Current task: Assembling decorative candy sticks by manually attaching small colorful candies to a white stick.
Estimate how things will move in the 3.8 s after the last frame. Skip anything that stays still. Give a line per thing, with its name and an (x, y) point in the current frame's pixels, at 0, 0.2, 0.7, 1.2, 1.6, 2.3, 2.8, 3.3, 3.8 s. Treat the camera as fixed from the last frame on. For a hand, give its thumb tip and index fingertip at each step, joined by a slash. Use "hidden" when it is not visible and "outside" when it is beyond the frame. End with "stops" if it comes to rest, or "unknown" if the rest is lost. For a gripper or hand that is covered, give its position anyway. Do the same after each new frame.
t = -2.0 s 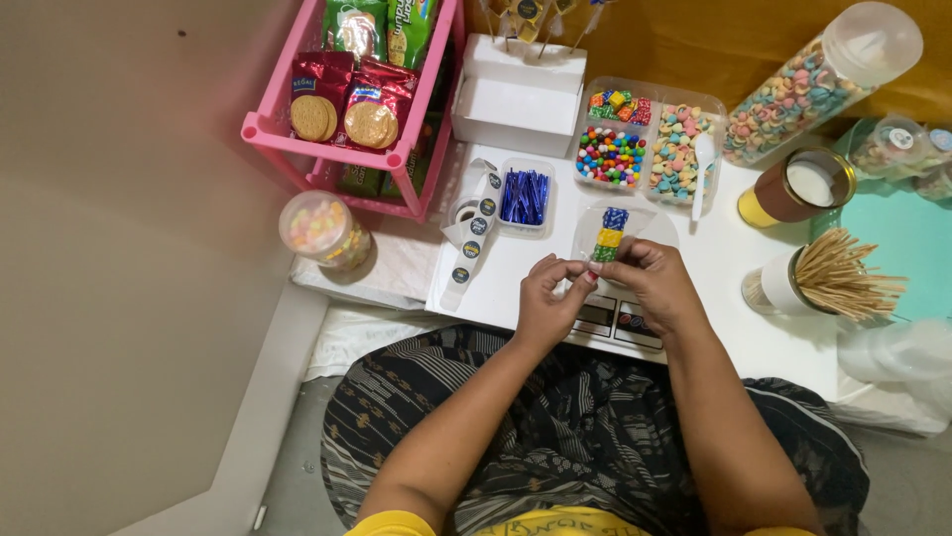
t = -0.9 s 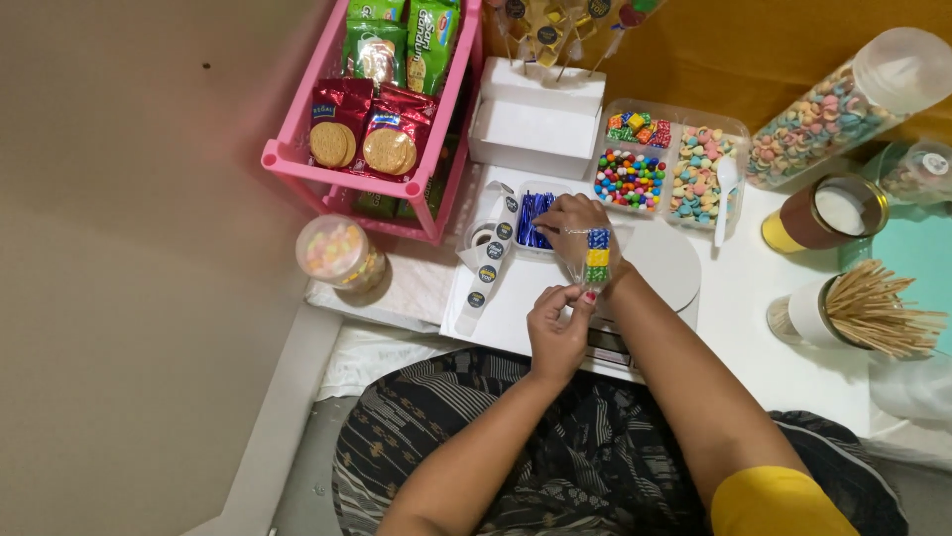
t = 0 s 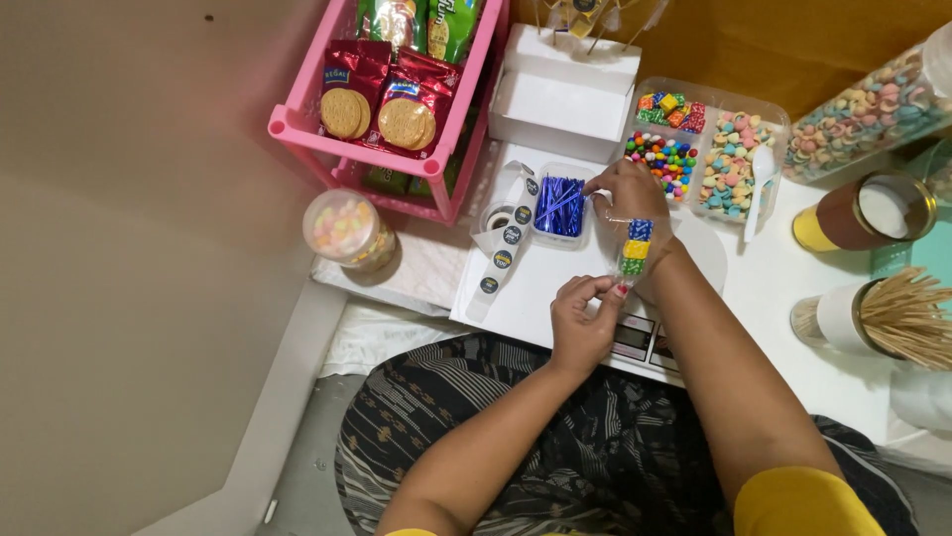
candy stick with blue, yellow and green cubes in clear wrapper: (635, 250) (640, 252) (648, 255) (648, 255) (648, 255) (640, 247) (632, 241) (637, 243) (669, 272)
blue metallic twist tie: hidden hidden hidden hidden hidden hidden (573, 178) (617, 247) (630, 284)
left hand: (623, 287)/(620, 294) (626, 289)/(624, 294) (634, 290)/(628, 294) (636, 290)/(628, 290) (634, 288)/(626, 290) (629, 282)/(622, 286) (622, 280)/(618, 284) (620, 282)/(620, 285) (641, 305)/(638, 304)
right hand: (596, 199)/(590, 197) (586, 203)/(582, 207) (587, 202)/(584, 200) (572, 205)/(581, 202) (573, 196)/(579, 197) (570, 193)/(575, 195) (571, 182)/(575, 181) (625, 261)/(625, 249) (635, 291)/(630, 276)

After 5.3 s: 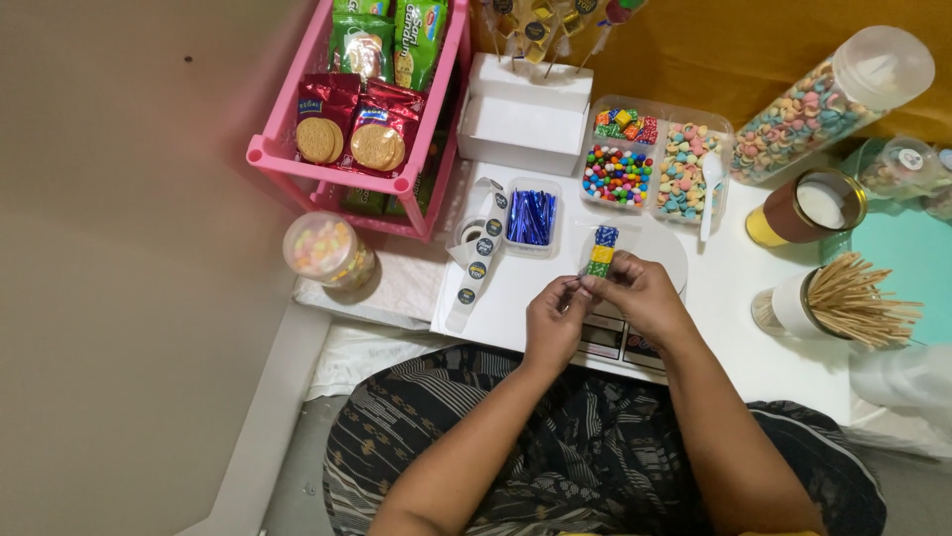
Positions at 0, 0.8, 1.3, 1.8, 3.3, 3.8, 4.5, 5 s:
left hand: (584, 290)/(588, 286) (585, 298)/(574, 283) (579, 288)/(570, 284) (575, 282)/(567, 281) (570, 290)/(574, 290) (572, 297)/(587, 288) stops
right hand: (574, 284)/(604, 294) (575, 290)/(595, 295) (577, 287)/(587, 288) (602, 291)/(602, 281) (587, 292)/(585, 290) (592, 287)/(606, 307) (603, 287)/(613, 323) (601, 297)/(610, 328)

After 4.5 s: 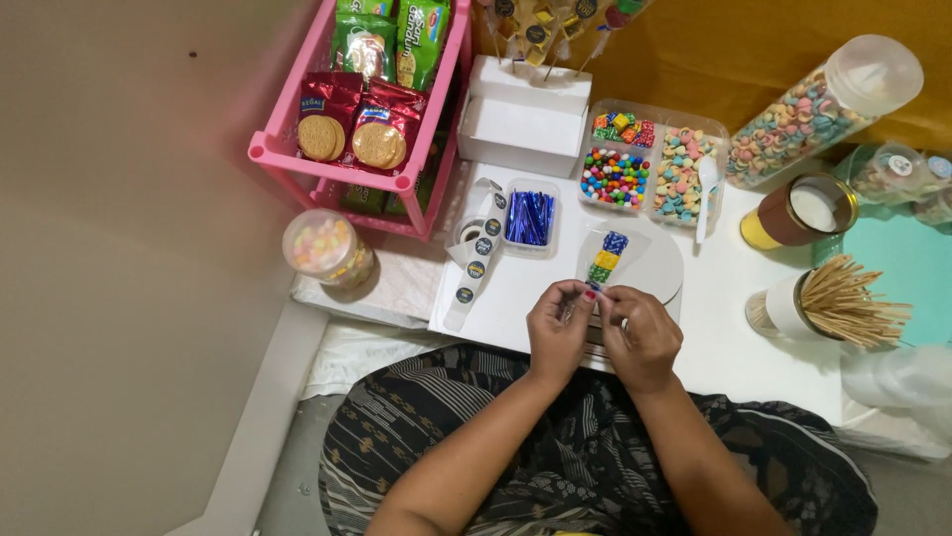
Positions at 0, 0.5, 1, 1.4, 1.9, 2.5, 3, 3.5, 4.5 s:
candy stick with blue, yellow and green cubes in clear wrapper: (605, 261) (607, 264) (607, 280) (601, 280) (590, 276) (587, 276) (596, 276) (606, 280) (600, 270)
blue metallic twist tie: (593, 290) (592, 294) (584, 304) (586, 305) (584, 302) (579, 303) (586, 304) (589, 306) (584, 296)
left hand: (593, 291)/(592, 293) (585, 289)/(588, 296) (570, 283)/(577, 294) (563, 282)/(575, 291) (564, 284)/(576, 290) (560, 281)/(570, 288) (572, 278)/(586, 289) (580, 287)/(586, 292) (574, 276)/(573, 279)
right hand: (603, 288)/(613, 324) (601, 298)/(610, 329) (602, 301)/(622, 333) (598, 307)/(622, 330) (600, 303)/(610, 287) (579, 311)/(586, 310) (594, 305)/(600, 306) (604, 307)/(609, 305) (585, 290)/(586, 280)

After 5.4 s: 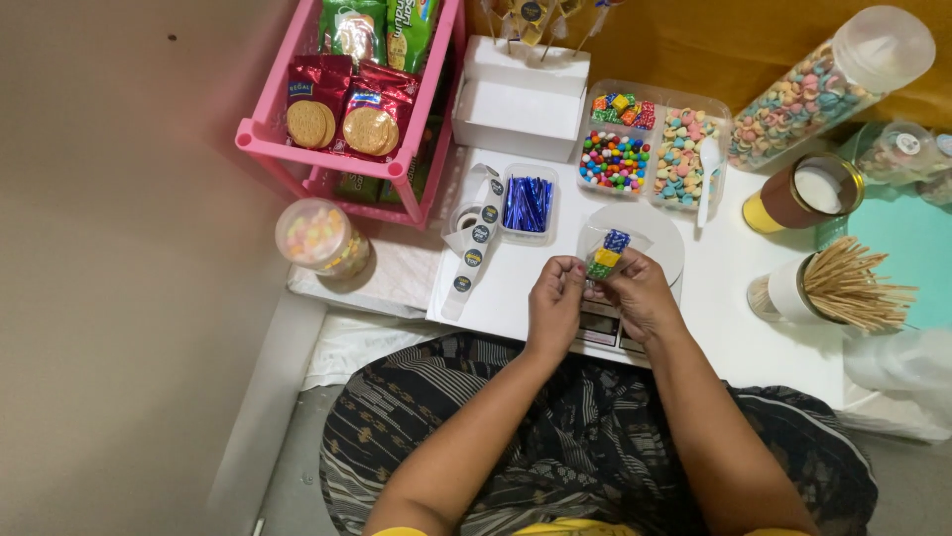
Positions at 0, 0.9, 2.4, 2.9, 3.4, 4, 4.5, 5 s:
candy stick with blue, yellow and green cubes in clear wrapper: (605, 258) (592, 249) (591, 246) (596, 240) (592, 236) (598, 243) (622, 261) (591, 237)
blue metallic twist tie: (588, 283) (583, 279) (580, 272) (586, 268) (585, 263) (591, 271) (605, 285) (589, 267)
left hand: (580, 266)/(588, 269) (573, 265)/(581, 266) (566, 269)/(572, 272) (578, 266)/(582, 271) (584, 270)/(579, 265) (587, 266)/(587, 261) (601, 277)/(598, 270) (585, 267)/(578, 259)
right hand: (590, 271)/(597, 255) (592, 271)/(599, 253) (581, 273)/(583, 274) (591, 269)/(594, 270) (590, 271)/(592, 271) (597, 265)/(595, 272) (608, 269)/(602, 266) (594, 268)/(600, 262)

